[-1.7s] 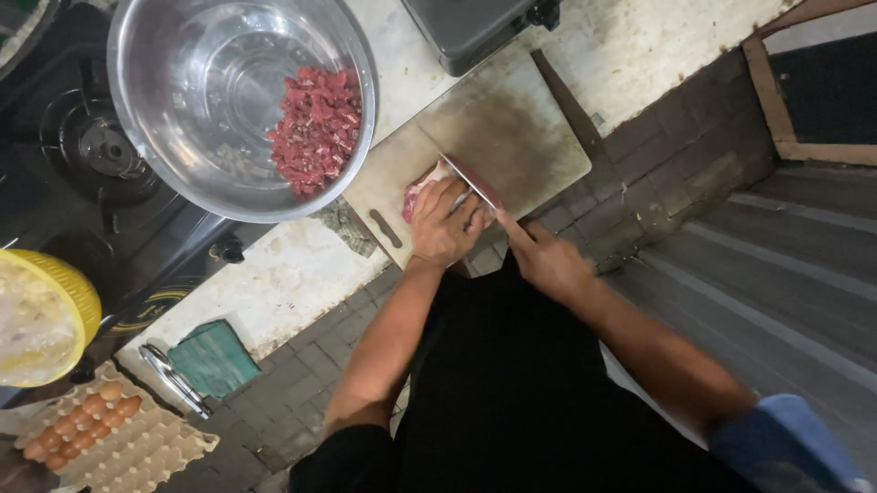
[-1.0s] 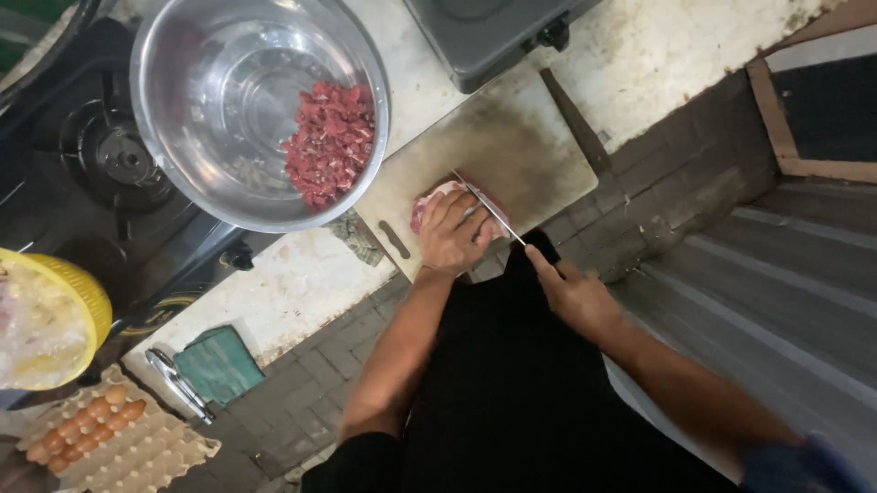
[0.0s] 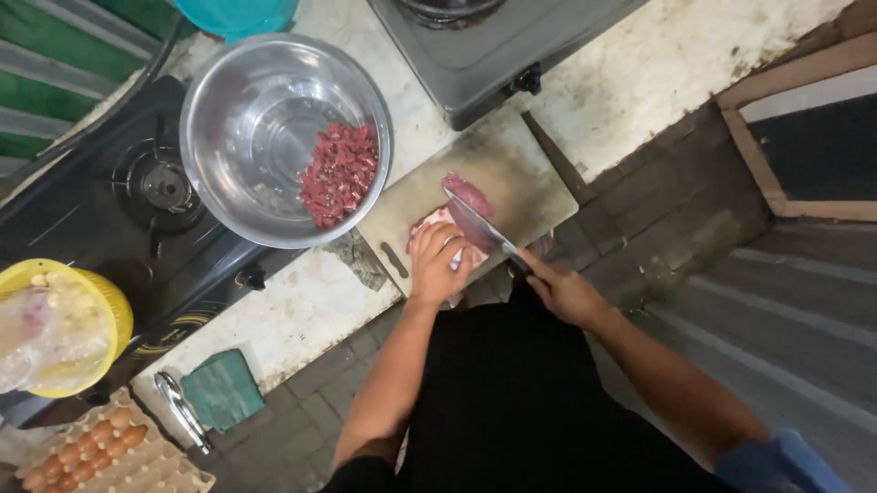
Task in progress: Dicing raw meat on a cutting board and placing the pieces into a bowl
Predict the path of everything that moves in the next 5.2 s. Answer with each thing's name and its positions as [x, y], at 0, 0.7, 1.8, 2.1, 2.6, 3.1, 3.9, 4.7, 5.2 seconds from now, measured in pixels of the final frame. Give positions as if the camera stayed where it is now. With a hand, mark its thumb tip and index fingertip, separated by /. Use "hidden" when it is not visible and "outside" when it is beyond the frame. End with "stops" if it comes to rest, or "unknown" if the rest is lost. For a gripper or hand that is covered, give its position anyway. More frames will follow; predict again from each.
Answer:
kitchen knife: [493, 236] [531, 247] [541, 242] [558, 229] [539, 231] [526, 229] [499, 236] [499, 230] [489, 217]
large chunk of raw meat with white fat: [445, 238] [461, 255] [265, 143] stops
small portion of lean red meat: [469, 197] [469, 197] [469, 197] [476, 202] [467, 187] [479, 219] [475, 215] [471, 206] [476, 219]
left hand: [469, 246]/[467, 246] [459, 237]/[449, 230] [458, 189]/[444, 167] [462, 197]/[449, 193] [466, 208]/[460, 204] [475, 224]/[471, 203] [472, 227]/[471, 215] [476, 222]/[470, 208] [472, 227]/[469, 217]
right hand: [532, 280]/[519, 249] [561, 301]/[557, 267] [565, 293]/[563, 256] [580, 278]/[580, 242] [568, 282]/[565, 245] [555, 282]/[550, 246] [533, 284]/[519, 255] [535, 280]/[523, 249] [519, 266]/[508, 235]

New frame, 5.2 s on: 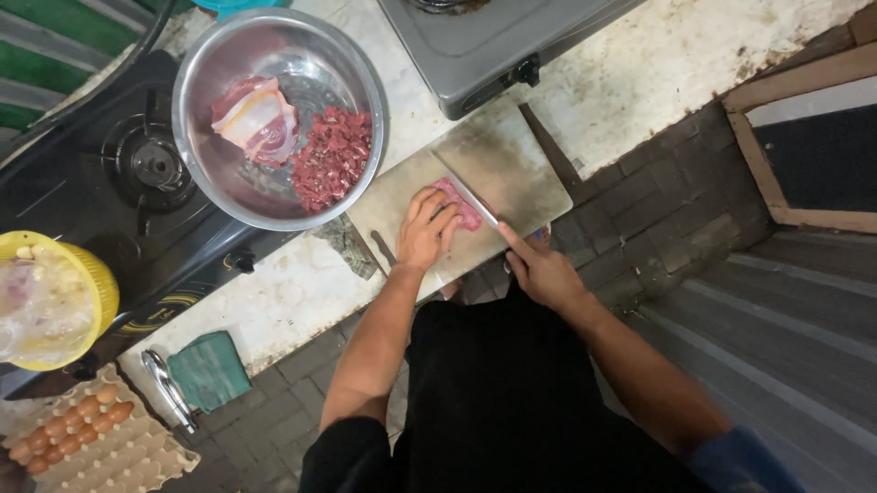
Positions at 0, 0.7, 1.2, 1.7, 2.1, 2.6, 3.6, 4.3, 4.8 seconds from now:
kitchen knife: [478, 205] [453, 197] [486, 224] [478, 226] [447, 200] [491, 233] [442, 202] [486, 242] [509, 225]
left hand: [461, 215]/[458, 204] [460, 207]/[454, 199] [451, 212]/[453, 205] [451, 213]/[450, 210] [452, 209]/[451, 207] [445, 215]/[446, 210] [441, 209]/[442, 206] [423, 213]/[424, 190] [423, 231]/[422, 239]
right hand: [507, 257]/[497, 225] [493, 249]/[473, 216] [519, 274]/[509, 243] [515, 272]/[499, 241] [485, 242]/[463, 216] [530, 278]/[513, 247] [485, 244]/[460, 220] [515, 277]/[508, 247] [526, 273]/[530, 235]

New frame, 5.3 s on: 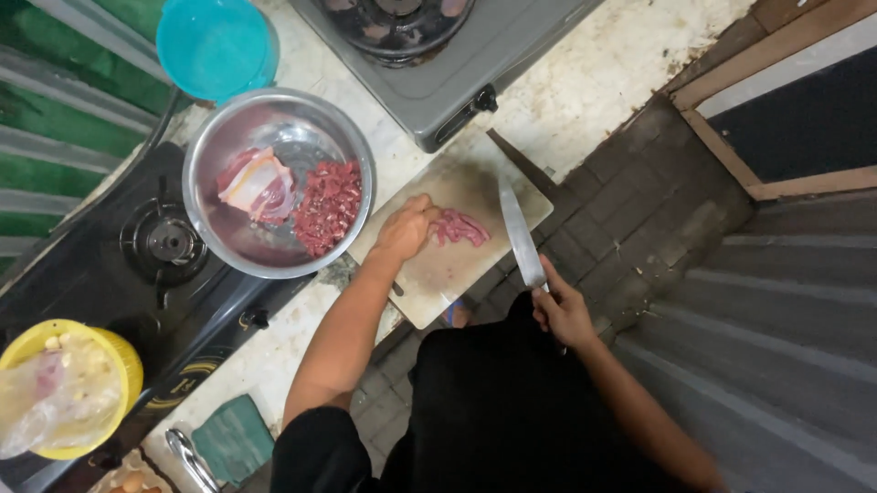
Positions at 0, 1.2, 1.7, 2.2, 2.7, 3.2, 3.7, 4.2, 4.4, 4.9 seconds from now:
kitchen knife: [523, 246] [536, 228] [540, 186] [536, 193] [540, 192] [536, 194] [522, 200] [506, 212] [513, 205] [516, 209]
small portion of lean red meat: [458, 227] [469, 227] [475, 221] [474, 225] [481, 229] [422, 205] [464, 214] [465, 212] [473, 208] [475, 206]
left hand: [437, 226]/[437, 219] [476, 242]/[477, 236] [478, 239]/[475, 234] [473, 238]/[470, 229] [492, 235]/[490, 229] [423, 211]/[418, 194] [467, 228]/[455, 209] [477, 215]/[471, 206] [477, 216]/[476, 207] [486, 209]/[484, 206]
right hand: [539, 291]/[542, 258] [554, 272]/[554, 238] [575, 222]/[563, 190] [571, 230]/[558, 198] [571, 230]/[562, 196] [566, 229]/[555, 198] [557, 233]/[544, 203] [551, 241]/[528, 218] [557, 234]/[535, 210] [566, 230]/[542, 216]

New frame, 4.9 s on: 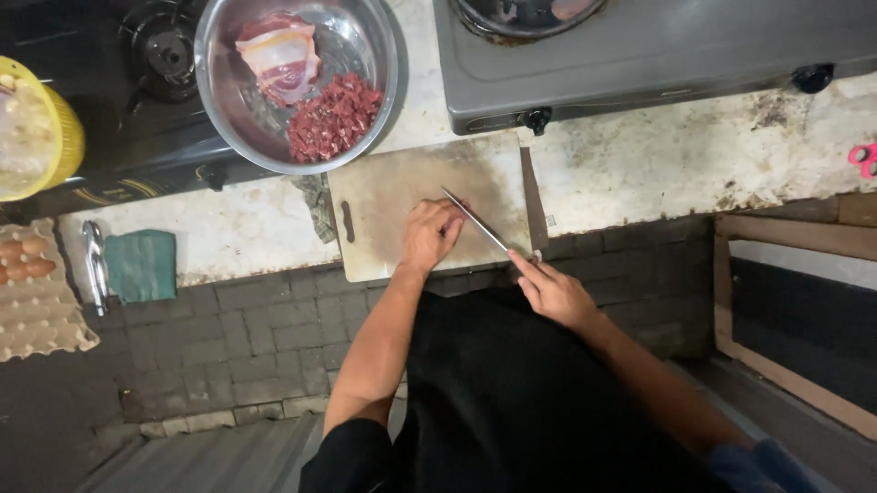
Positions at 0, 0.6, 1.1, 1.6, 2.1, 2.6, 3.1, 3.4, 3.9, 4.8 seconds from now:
kitchen knife: [492, 236] [459, 206] [479, 231] [458, 216] [454, 212] [484, 244] [437, 210] [464, 230] [457, 226] [443, 225]
left hand: [465, 218]/[465, 214] [462, 219]/[459, 212] [456, 221]/[456, 217] [455, 220]/[456, 217] [451, 226]/[450, 219] [450, 225]/[450, 221] [449, 227]/[450, 221] [447, 223]/[445, 218] [445, 235]/[445, 230] [442, 231]/[443, 229]
right hand: [521, 282]/[509, 256] [493, 252]/[479, 223] [515, 279]/[500, 252] [493, 261]/[476, 234] [490, 257]/[473, 228] [526, 290]/[508, 261] [478, 249]/[458, 225] [502, 272]/[482, 244] [492, 271]/[476, 241] [484, 266]/[465, 240]

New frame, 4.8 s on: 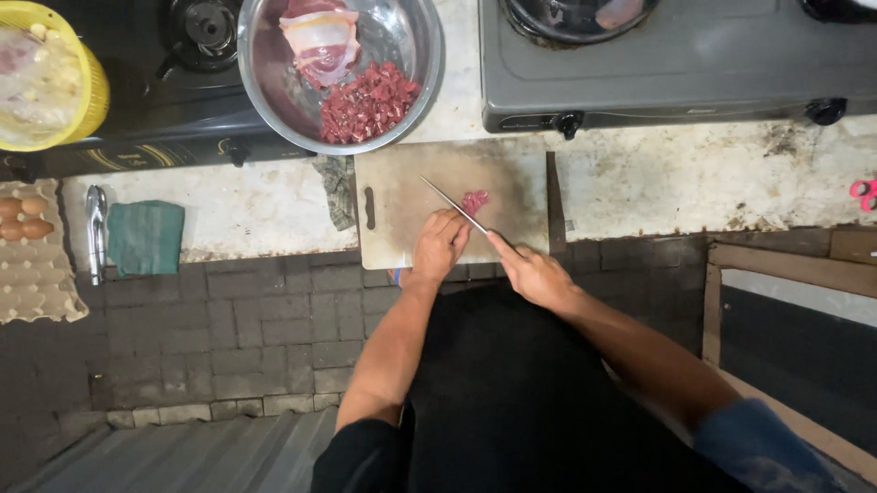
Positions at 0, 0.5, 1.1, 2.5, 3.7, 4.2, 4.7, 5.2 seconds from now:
kitchen knife: [469, 218] [458, 207] [484, 238] [463, 215] [445, 212] [480, 210] [479, 211] [488, 227]
right hand: [505, 262]/[489, 234] [489, 246]/[474, 216] [520, 282]/[505, 253] [498, 260]/[482, 228] [478, 253]/[461, 224] [509, 247]/[498, 218] [506, 251]/[495, 222] [522, 274]/[509, 245]

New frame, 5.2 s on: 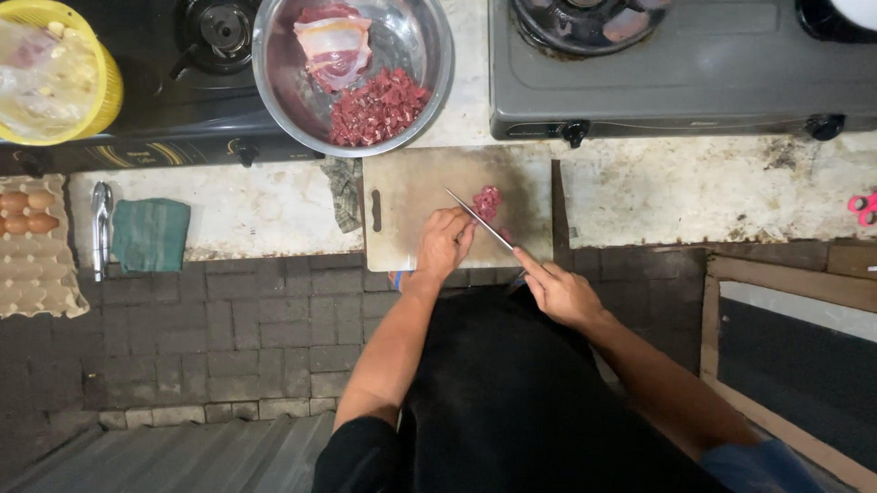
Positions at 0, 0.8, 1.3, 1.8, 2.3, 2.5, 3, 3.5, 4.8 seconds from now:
kitchen knife: [495, 233] [489, 229] [474, 210] [493, 242] [485, 234] [483, 232] [491, 242] [474, 230] [459, 223]
left hand: [474, 223]/[474, 217] [470, 222]/[472, 219] [466, 229]/[467, 219] [466, 227]/[467, 225] [466, 225]/[467, 223] [465, 228]/[467, 224] [461, 228]/[462, 226] stops
right hand: [528, 280]/[515, 251] [519, 275]/[507, 246] [505, 250]/[490, 217] [531, 288]/[514, 260] [519, 278]/[504, 249] [515, 276]/[501, 247] [527, 289]/[512, 257] [505, 273]/[492, 243] [490, 264]/[475, 236]

